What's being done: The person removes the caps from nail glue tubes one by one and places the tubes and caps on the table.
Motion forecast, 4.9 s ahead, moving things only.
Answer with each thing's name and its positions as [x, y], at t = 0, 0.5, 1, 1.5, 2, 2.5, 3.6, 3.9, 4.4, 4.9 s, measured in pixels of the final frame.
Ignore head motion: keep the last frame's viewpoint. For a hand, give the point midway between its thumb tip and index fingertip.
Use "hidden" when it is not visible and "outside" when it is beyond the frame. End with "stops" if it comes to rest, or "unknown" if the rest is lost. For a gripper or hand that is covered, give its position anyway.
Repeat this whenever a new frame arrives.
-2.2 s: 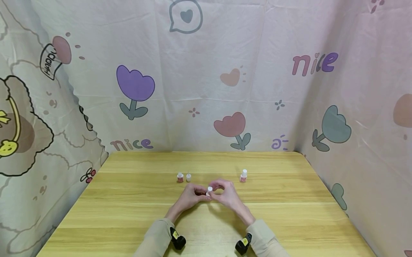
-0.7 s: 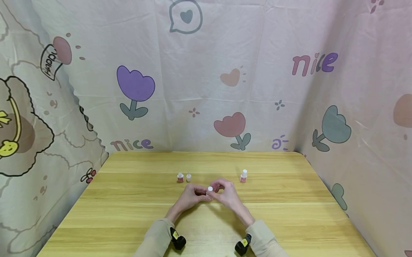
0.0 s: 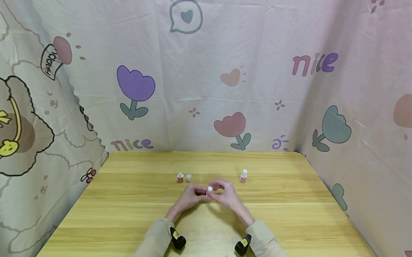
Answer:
white nail glue cap with brush: [210, 189] [210, 189] [210, 189] [211, 188] [211, 187] [211, 186] [216, 182] [219, 179] [222, 177] [225, 175]
right hand: [204, 192] [204, 192] [204, 192] [205, 190] [205, 189] [206, 188] [212, 183] [216, 180] [219, 178] [222, 175]

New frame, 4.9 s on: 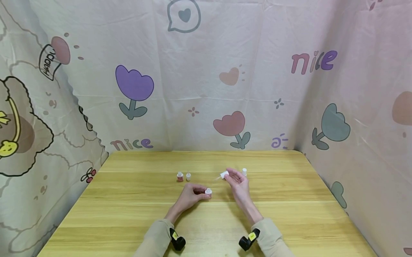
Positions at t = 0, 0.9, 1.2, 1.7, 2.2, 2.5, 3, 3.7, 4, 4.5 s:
small pink nail glue bottle: [209, 193] [207, 191] [207, 191] [208, 191] [208, 190] [207, 188] [207, 184] [208, 179] stops
left hand: [206, 196] [206, 194] [206, 194] [206, 194] [206, 194] [205, 191] [204, 186] [205, 180] stops
right hand: [221, 174] [223, 175] [222, 175] [219, 174] [220, 175] [220, 176] [218, 175] [214, 178] stops

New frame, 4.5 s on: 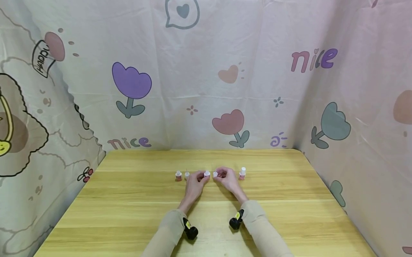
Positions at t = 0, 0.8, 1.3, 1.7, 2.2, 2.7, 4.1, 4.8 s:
left hand: [204, 177] [204, 175] [203, 175] [202, 175] [200, 176] [202, 179] [231, 177] [241, 175]
right hand: [210, 177] [209, 177] [210, 176] [212, 176] [215, 177] [221, 179] [251, 179] [253, 180]

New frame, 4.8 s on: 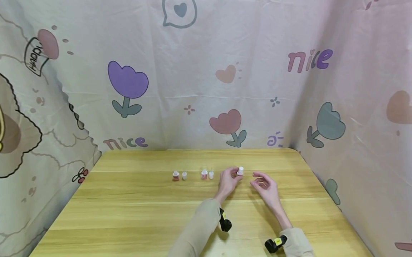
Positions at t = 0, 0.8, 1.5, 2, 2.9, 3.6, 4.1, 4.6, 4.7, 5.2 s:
small pink nail glue bottle: [240, 174] [235, 180] [219, 191] [214, 193] stops
white nail glue cap: [241, 168] [237, 175] [220, 185] [214, 187] stops
left hand: [238, 175] [234, 182] [219, 193] [212, 196] stops
right hand: [250, 180] [245, 180] [227, 187] [214, 191] [209, 191] stops

